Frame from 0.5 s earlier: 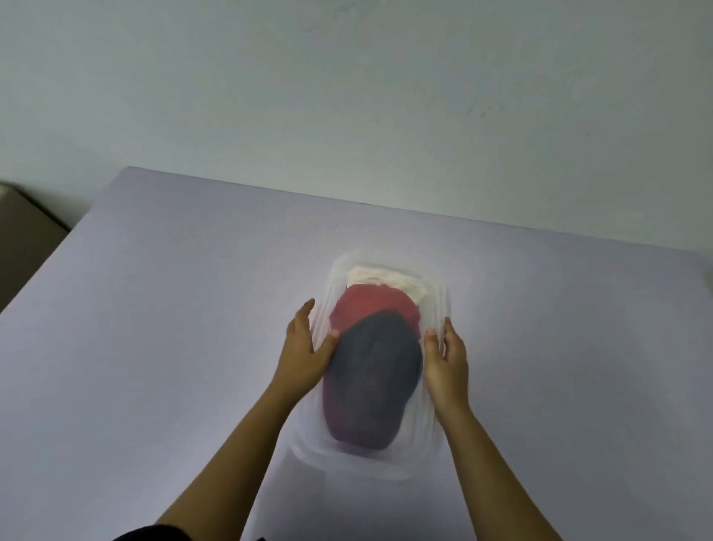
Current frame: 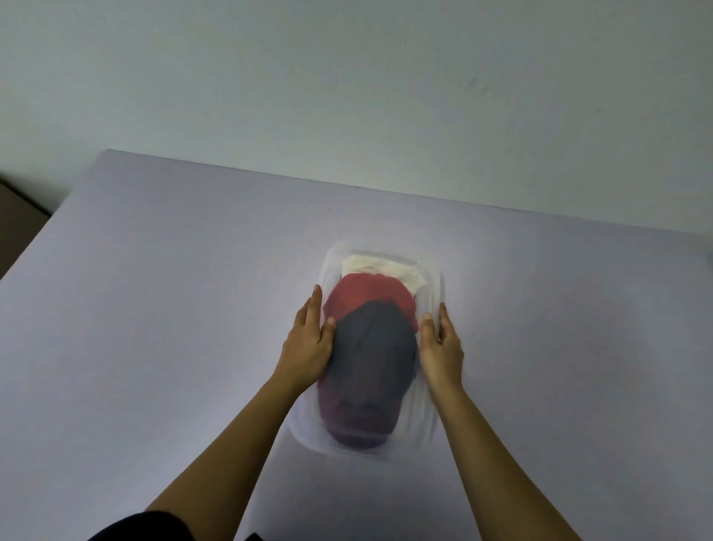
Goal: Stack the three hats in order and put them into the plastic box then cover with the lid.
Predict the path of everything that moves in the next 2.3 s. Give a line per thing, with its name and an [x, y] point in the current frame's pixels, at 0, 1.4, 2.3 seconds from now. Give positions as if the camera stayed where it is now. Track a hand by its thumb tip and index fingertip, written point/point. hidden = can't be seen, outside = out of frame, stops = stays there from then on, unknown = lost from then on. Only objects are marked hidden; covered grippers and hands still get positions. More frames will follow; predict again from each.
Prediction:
clear plastic box with hats: [368, 359] [386, 337] [419, 252]
translucent plastic lid: [372, 341] [391, 324] [426, 237]
left hand: [332, 315]/[317, 284] [351, 343]/[322, 320] [392, 253]/[363, 240]
right hand: [430, 313]/[444, 300] [424, 367]/[458, 342] [452, 270]/[479, 257]

